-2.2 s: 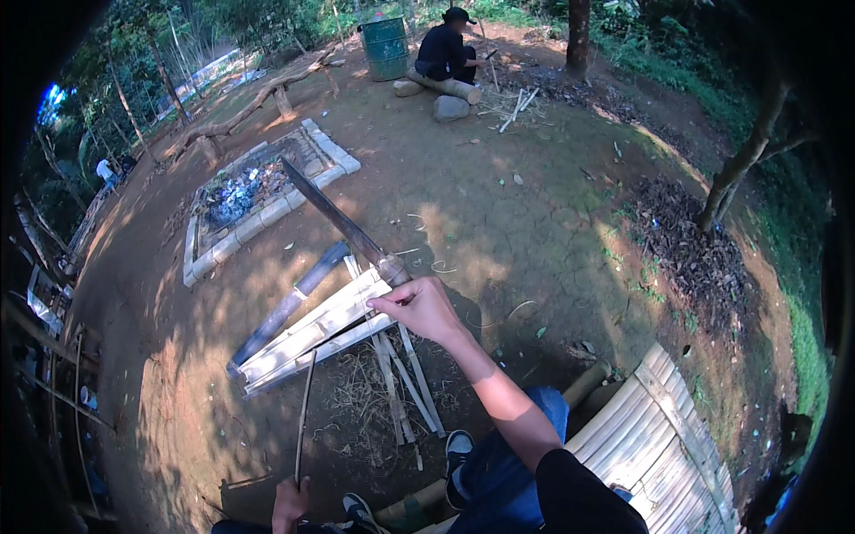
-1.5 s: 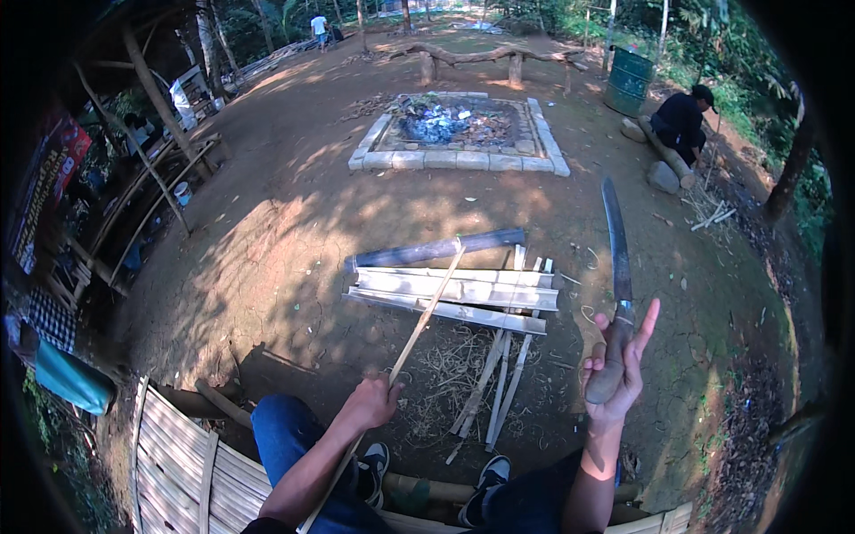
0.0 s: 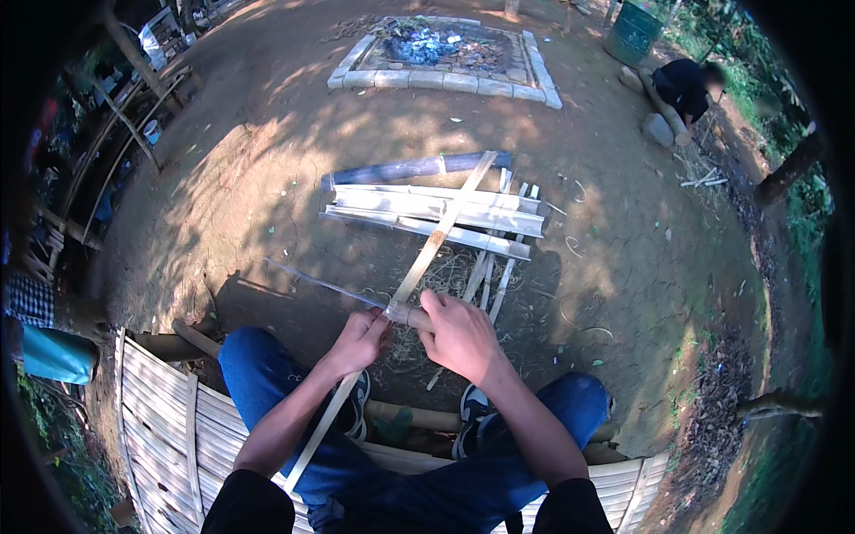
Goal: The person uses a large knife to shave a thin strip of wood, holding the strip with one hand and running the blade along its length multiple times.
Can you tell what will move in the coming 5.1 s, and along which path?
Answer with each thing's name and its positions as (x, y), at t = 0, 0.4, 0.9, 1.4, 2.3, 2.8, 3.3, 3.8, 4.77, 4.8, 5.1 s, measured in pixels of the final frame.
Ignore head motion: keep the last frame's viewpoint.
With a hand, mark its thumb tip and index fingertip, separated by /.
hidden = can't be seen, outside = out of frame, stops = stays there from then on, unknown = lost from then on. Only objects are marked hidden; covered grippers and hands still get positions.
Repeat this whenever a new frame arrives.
large machete with wooden handle: (354, 296) (347, 238) (361, 263) (435, 256) (610, 257) (635, 234) (571, 237) (703, 214) (624, 229) (638, 234) (677, 459)
long thin bamboo strip: (387, 312) (385, 293) (394, 290) (383, 284) (380, 272) (371, 264) (367, 260) (364, 264) (358, 255) (359, 255) (364, 261)
left hand: (389, 310)/(389, 334) (377, 297)/(387, 319) (388, 308)/(389, 334) (379, 292)/(376, 316) (379, 283)/(372, 308) (365, 282)/(360, 304) (363, 281)/(357, 305) (361, 279)/(354, 304) (352, 284)/(344, 308) (351, 283)/(343, 308) (359, 289)/(353, 312)
right hand: (425, 328)/(432, 308) (392, 342)/(404, 306) (397, 344)/(396, 329) (458, 305)/(446, 277) (689, 302)/(661, 266) (696, 294)/(681, 269) (582, 258)/(565, 267) (611, 242)/(600, 244) (549, 286)/(596, 281) (555, 290)/(605, 286) (660, 333)/(645, 342)

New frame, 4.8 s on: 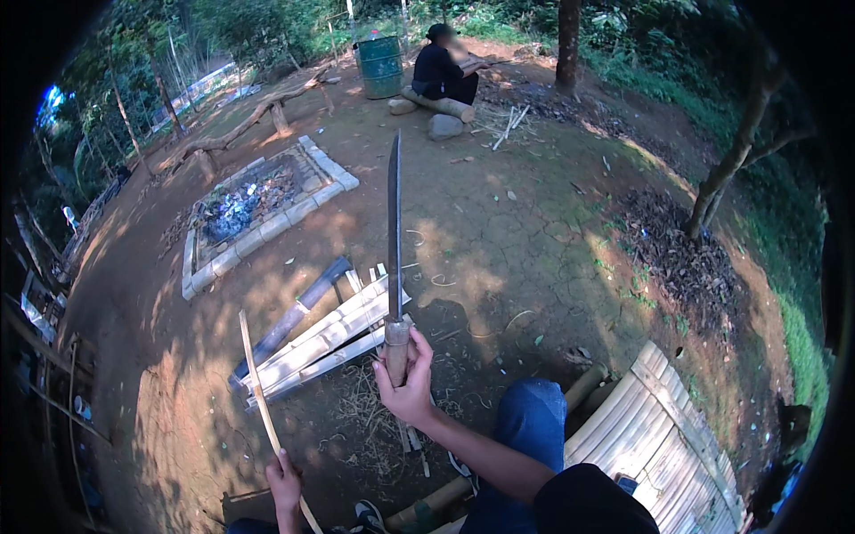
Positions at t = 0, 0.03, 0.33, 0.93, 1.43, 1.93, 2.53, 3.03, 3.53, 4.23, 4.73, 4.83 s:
large machete with wooden handle: (395, 267) (406, 261) (598, 375) (780, 423) (570, 355) (302, 412) (412, 100) (432, 295) (416, 264) (361, 353) (360, 406) (328, 422)
long thin bamboo strip: (269, 427) (269, 427) (274, 429) (275, 426) (278, 423) (311, 431) (286, 419) (288, 427) (283, 436) (308, 446) (331, 444) (335, 447)
left hand: (280, 449)/(289, 469) (279, 449)/(288, 469) (285, 449)/(295, 467) (286, 449)/(293, 465) (289, 445)/(298, 463) (305, 447)/(325, 462) (284, 449)/(303, 465) (284, 443)/(304, 457) (278, 444)/(299, 458) (300, 439)/(319, 455) (324, 442)/(343, 462) (327, 444)/(347, 464)
right hand: (379, 355)/(407, 321) (383, 355)/(413, 320) (470, 315)/(469, 331) unknown

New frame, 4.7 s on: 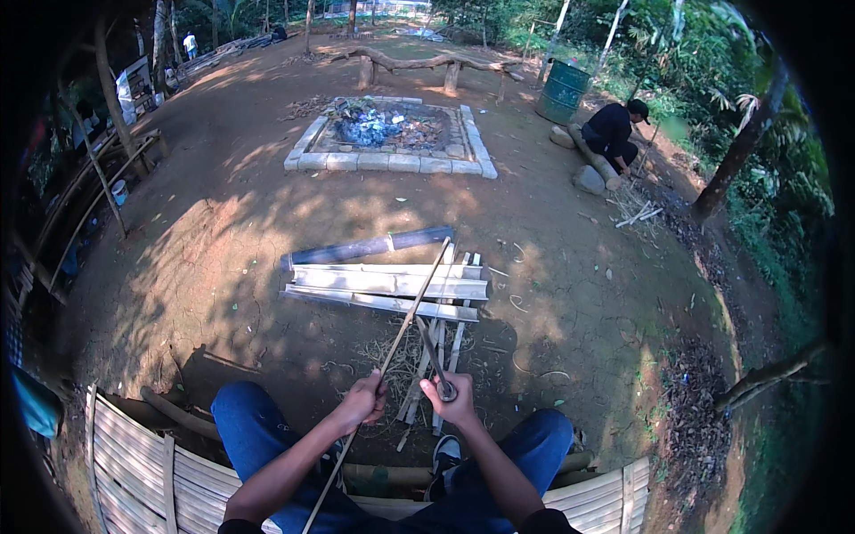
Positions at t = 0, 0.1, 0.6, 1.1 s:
large machete with wooden handle: (433, 358) (396, 352) (399, 340) (374, 383)
long thin bamboo strip: (382, 372) (384, 377) (393, 411) (381, 399)
left hand: (377, 367)/(380, 394) (379, 370)/(383, 397) (389, 408)/(381, 434) (376, 390)/(375, 419)
right hand: (421, 383)/(436, 389) (417, 388)/(436, 387) (432, 374)/(459, 372) (413, 406)/(440, 399)

